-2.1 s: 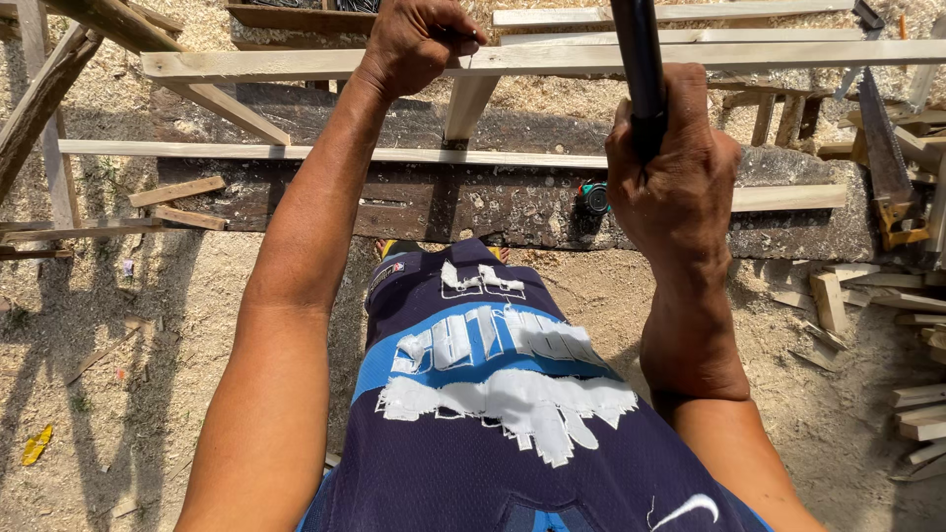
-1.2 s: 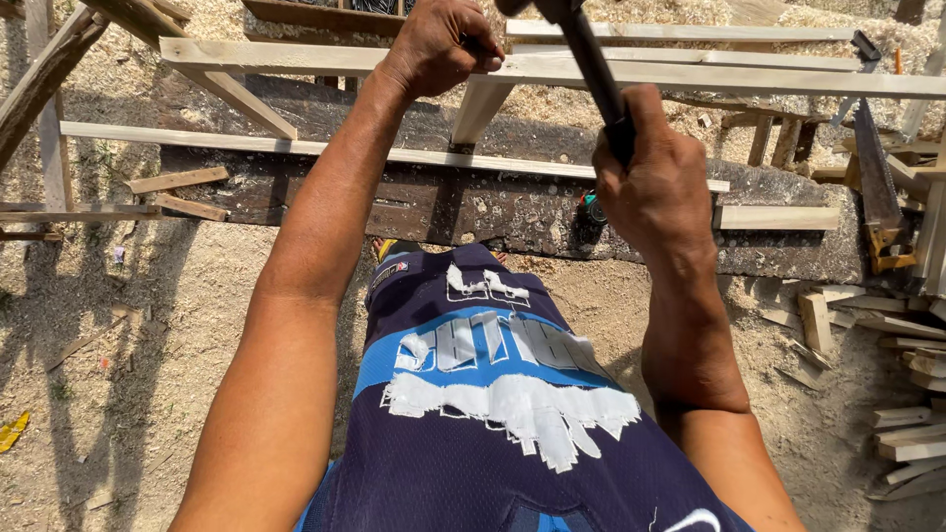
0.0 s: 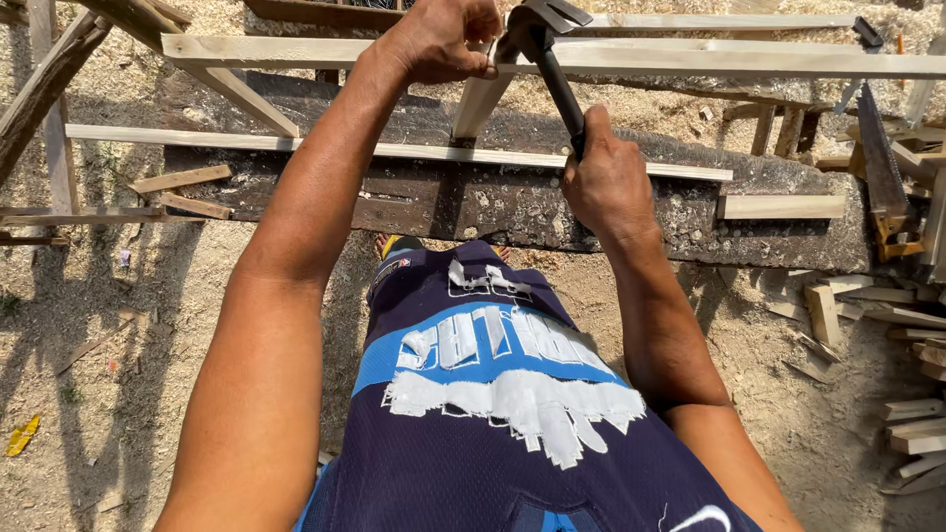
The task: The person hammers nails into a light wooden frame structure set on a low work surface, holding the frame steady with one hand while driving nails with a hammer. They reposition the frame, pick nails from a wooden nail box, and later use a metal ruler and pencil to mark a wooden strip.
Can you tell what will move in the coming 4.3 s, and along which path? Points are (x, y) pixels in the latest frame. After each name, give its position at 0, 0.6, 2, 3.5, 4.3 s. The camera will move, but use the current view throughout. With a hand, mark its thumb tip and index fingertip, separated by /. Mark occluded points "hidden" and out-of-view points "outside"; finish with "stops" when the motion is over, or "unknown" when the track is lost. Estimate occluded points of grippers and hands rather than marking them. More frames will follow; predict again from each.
black-handled claw hammer: (569, 112) (570, 119) (756, 61) (600, 84) (687, 145)
light wooden frame with legs: (724, 64) (721, 63) (692, 59) (714, 58) (724, 69)
left hand: (496, 69)/(486, 34) (477, 75)/(451, 65) (477, 80)/(464, 65) (449, 68)/(448, 62) (450, 81)/(418, 66)
right hand: (577, 155)/(588, 132) (572, 164)/(583, 140) (669, 97)/(696, 64) (586, 123)/(604, 93) (697, 70)/(690, 114)

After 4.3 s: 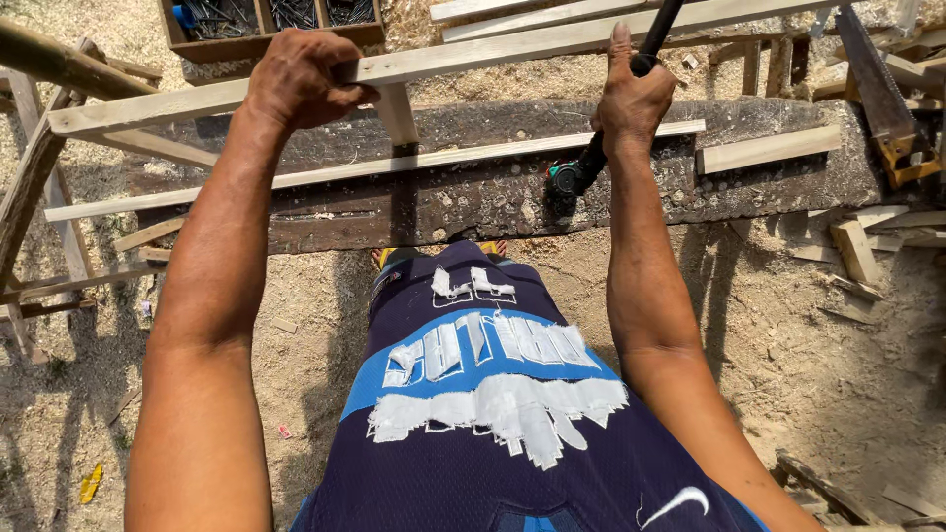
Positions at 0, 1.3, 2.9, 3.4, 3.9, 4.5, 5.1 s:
black-handled claw hammer: (621, 111) (711, 191) (822, 155) stops
light wooden frame with legs: (591, 34) (499, 78) (525, 55) (516, 56) (506, 57) (496, 71) (485, 72)
short light wooden block: (769, 149) (769, 149) (707, 92) (668, 85) (648, 90) (630, 94) (630, 93)
left hand: (374, 92)/(335, 84) (639, 88)/(598, 76) (648, 61)/(617, 43) unknown
right hand: (619, 29)/(624, 76) (668, 180)/(663, 198) (674, 93)/(723, 56) (641, 75)/(692, 41) (614, 81)/(651, 83) (607, 85)/(645, 76) (599, 86)/(638, 81)

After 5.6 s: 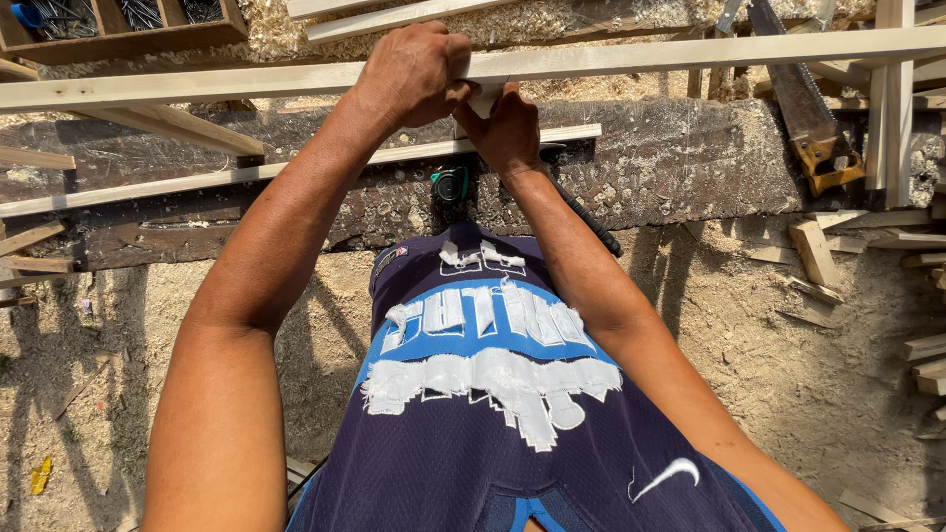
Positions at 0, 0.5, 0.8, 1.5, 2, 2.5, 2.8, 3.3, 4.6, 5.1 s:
black-handled claw hammer: (569, 201) (569, 201) (569, 201) (569, 201) (556, 188) (585, 215) (656, 186) (591, 172) (711, 218) (570, 187)
left hand: (473, 87)/(453, 69) (492, 81)/(484, 52) (496, 32)/(495, 19) (489, 28)/(488, 30) (498, 62)/(501, 55) (499, 60)/(501, 58) (489, 59)/(496, 57) (499, 56)/(506, 57) (493, 65)/(500, 68) (502, 80)/(493, 48)
right hand: (433, 93)/(491, 84) (483, 121)/(498, 104) (547, 53)/(539, 21) (572, 81)/(548, 41) (548, 183)/(555, 171) (573, 180)/(570, 205) (672, 141)/(639, 152) (617, 129)/(613, 125) (705, 155)/(678, 136) (557, 119)/(563, 148)

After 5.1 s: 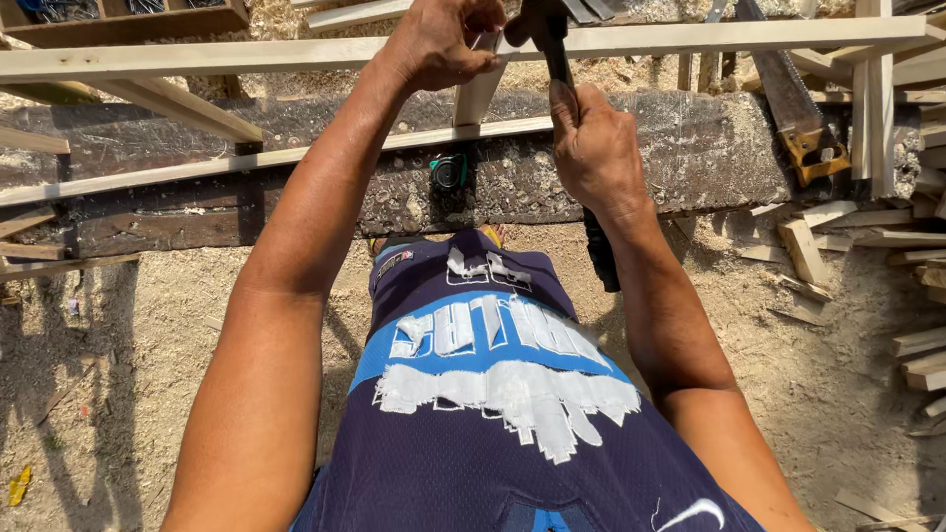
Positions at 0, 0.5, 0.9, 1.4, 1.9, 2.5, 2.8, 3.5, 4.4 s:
black-handled claw hammer: (573, 133) (573, 133) (575, 123) (577, 124) (575, 130) (578, 105) (858, 118) (567, 122) (568, 107)
left hand: (500, 61)/(491, 29) (479, 67)/(469, 42) (482, 69)/(467, 52) (483, 70)/(469, 51) (485, 73)/(479, 51) (491, 74)/(493, 38) (495, 75)/(494, 43) (501, 79)/(501, 42) (472, 74)/(463, 62)
right hand: (555, 91)/(561, 124) (553, 91)/(556, 124) (555, 87)/(561, 121) (554, 88)/(563, 121) (551, 93)/(560, 123) (557, 63)/(564, 105) (852, 76)/(751, 88) (553, 103)/(560, 126) (556, 96)/(563, 107)

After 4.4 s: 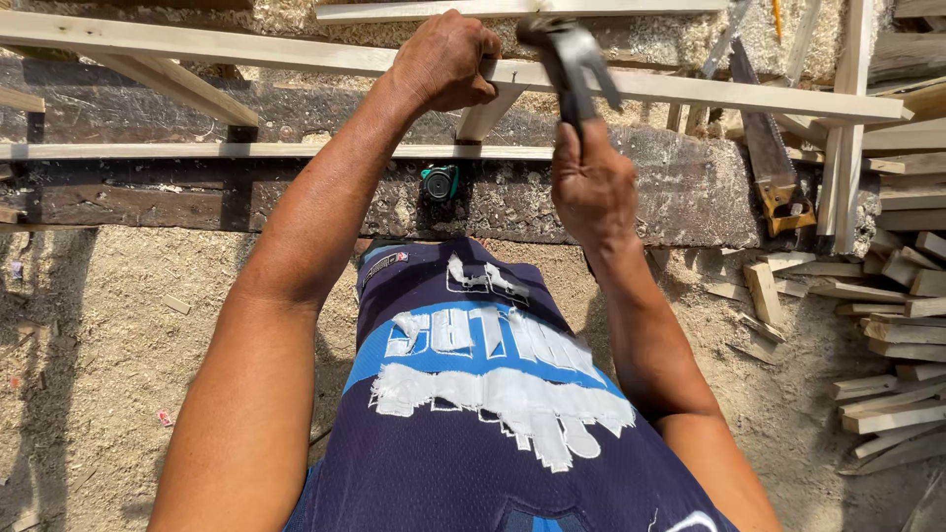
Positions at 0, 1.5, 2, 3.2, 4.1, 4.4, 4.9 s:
black-handled claw hammer: (579, 140) (570, 15) (612, 66) (571, 162) (714, 140) (578, 135) (571, 156)
left hand: (483, 90)/(476, 77) (540, 37)/(531, 38) (485, 44)/(493, 49) (486, 44)/(496, 55) (502, 57)/(510, 57) (494, 57)/(496, 58) (495, 84)/(476, 73)
right hand: (570, 129)/(572, 139) outside (617, 36)/(586, 52) (558, 112)/(558, 135) (740, 81)/(698, 105) (557, 92)/(570, 114) (558, 124)/(563, 153)

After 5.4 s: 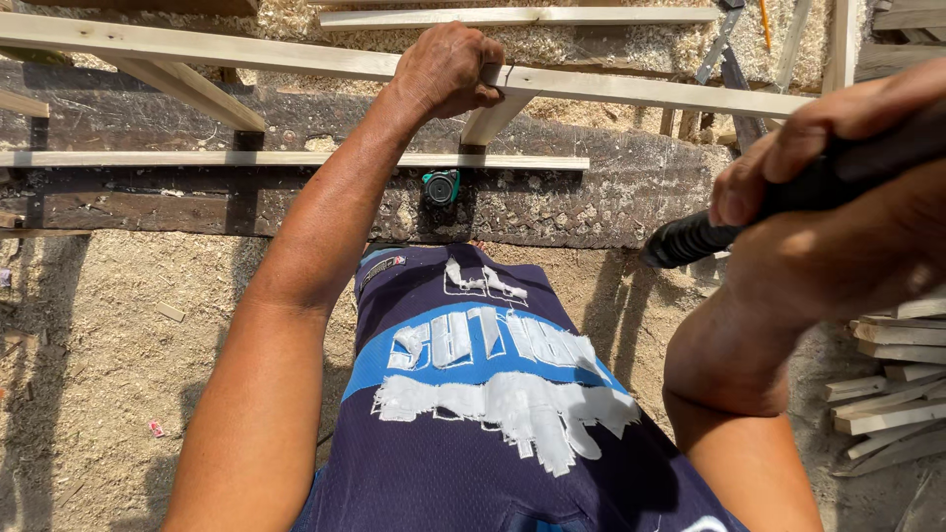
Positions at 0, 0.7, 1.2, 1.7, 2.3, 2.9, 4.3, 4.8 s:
black-handled claw hammer: (843, 170) (578, 138) (576, 140) (567, 152) (583, 142) (611, 179) (610, 211) (610, 211)
light wooden frame with legs: (347, 62) (352, 58) (352, 58) (352, 65) (359, 62) (356, 59) hidden (326, 218)
left hand: (499, 100)/(484, 79) (505, 95)/(499, 69) (497, 95)/(478, 76) (490, 95)/(473, 78) (489, 80)/(476, 74) (479, 82)/(458, 63) unknown
right hand: (885, 150)/(761, 162) (603, 107)/(587, 138) (595, 125)/(584, 153) (597, 122)/(585, 150) (584, 127)/(579, 157) (597, 174)/(596, 185) (457, 234)/(463, 218) (514, 258)/(515, 245)

